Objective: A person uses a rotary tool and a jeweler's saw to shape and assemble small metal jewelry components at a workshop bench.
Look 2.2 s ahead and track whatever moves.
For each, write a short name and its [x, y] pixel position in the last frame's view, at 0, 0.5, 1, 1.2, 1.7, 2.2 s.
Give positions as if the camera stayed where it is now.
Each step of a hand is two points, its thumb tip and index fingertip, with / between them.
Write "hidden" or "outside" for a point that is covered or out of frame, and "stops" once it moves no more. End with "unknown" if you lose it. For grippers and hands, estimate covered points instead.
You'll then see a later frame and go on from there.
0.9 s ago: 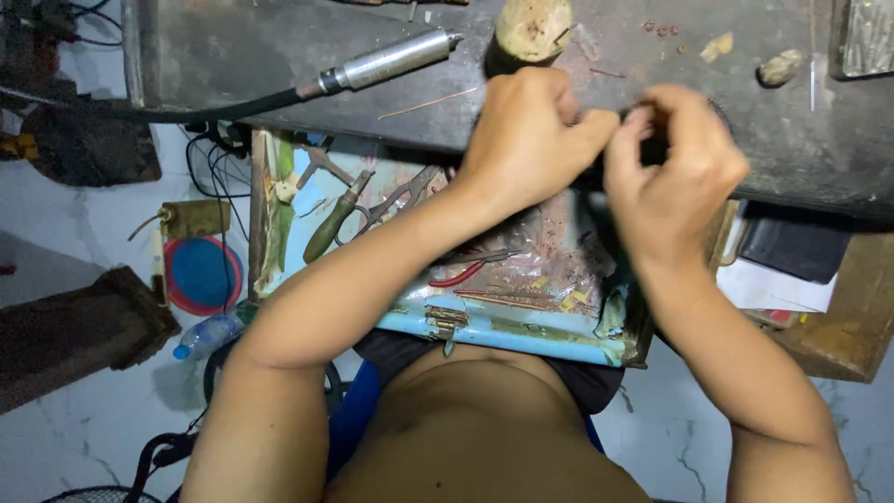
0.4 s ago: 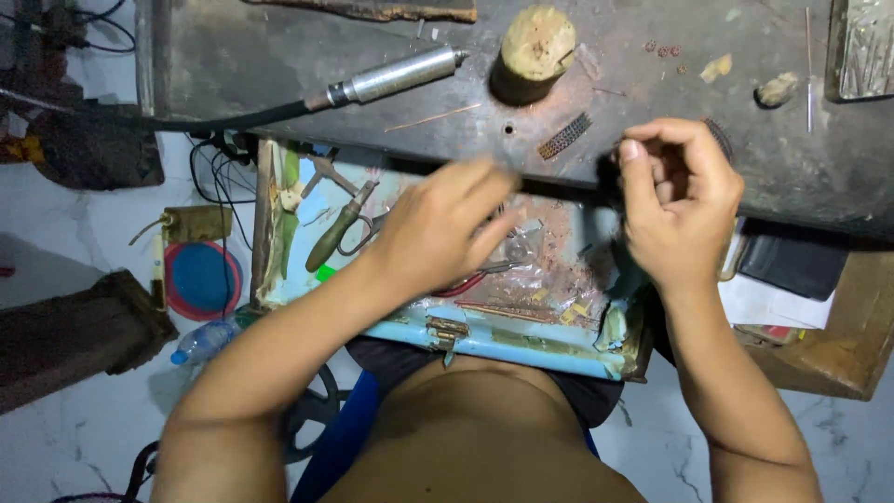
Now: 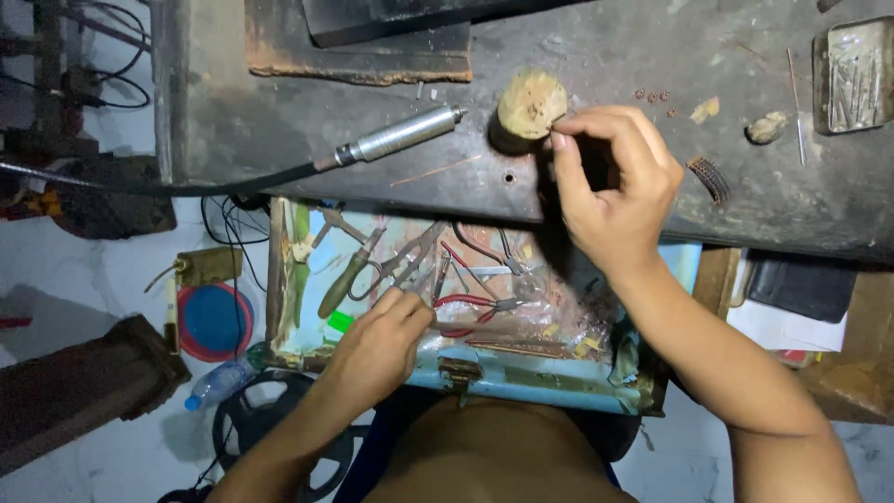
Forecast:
flat metal hand file: hidden [507, 170] [531, 149] [529, 152] [553, 106] [552, 78]
left hand: [420, 333]/[428, 322] [477, 241]/[493, 196] [496, 214]/[511, 178] [499, 215]/[514, 179] [517, 183]/[535, 146] [516, 165]/[530, 123]
right hand: [561, 138]/[568, 129] [561, 123]/[564, 127] stops

